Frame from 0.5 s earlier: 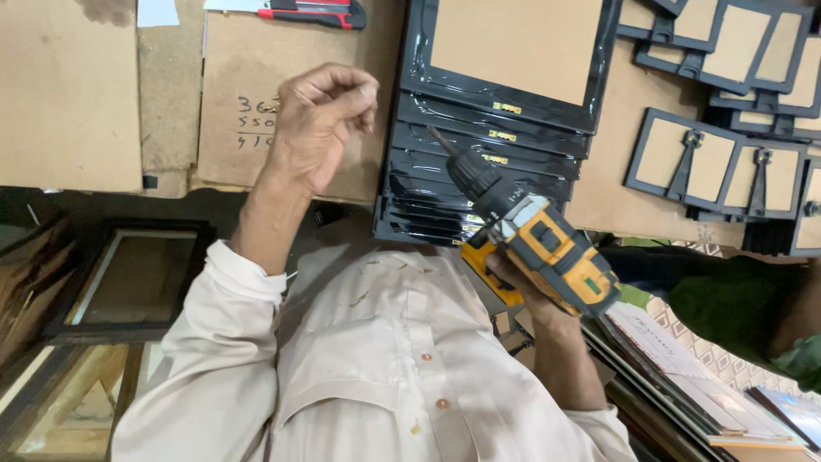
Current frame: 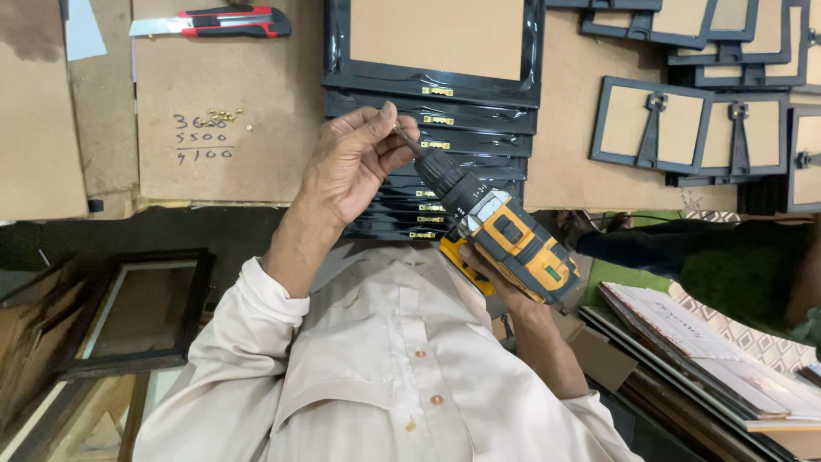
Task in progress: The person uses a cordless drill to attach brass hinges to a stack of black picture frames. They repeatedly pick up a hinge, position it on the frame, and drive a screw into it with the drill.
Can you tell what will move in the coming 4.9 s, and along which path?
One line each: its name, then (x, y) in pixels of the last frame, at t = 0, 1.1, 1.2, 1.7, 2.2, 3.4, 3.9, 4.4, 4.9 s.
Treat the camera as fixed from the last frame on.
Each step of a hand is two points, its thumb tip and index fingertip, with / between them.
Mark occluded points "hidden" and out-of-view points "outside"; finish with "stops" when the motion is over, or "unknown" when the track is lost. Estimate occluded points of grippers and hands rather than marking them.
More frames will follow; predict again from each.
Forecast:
yellow and black cordless drill: (503, 234) (505, 213) (506, 213) (518, 153) (526, 132) (505, 245) (503, 248) (508, 238) (508, 247)
small brass screw: (396, 127) (425, 144) (424, 144) (426, 139) (420, 144) stops
small brass screw: hidden hidden hidden hidden hidden (392, 149) (412, 153) (431, 160) (431, 179)
left hand: (383, 109)/(393, 122) (440, 168)/(407, 123) (440, 167)/(408, 123) (412, 169)/(378, 130) (207, 129)/(203, 113) (377, 139)/(384, 143) (401, 142)/(412, 148) (439, 185)/(398, 144) (441, 193)/(408, 155)
right hand: (465, 252)/(478, 234) (483, 237)/(495, 218) (485, 238)/(495, 217) (518, 197)/(535, 166) (533, 181)/(535, 153) (467, 269)/(481, 247) (468, 269)/(481, 251) (484, 257)/(493, 239) (482, 266)/(494, 249)

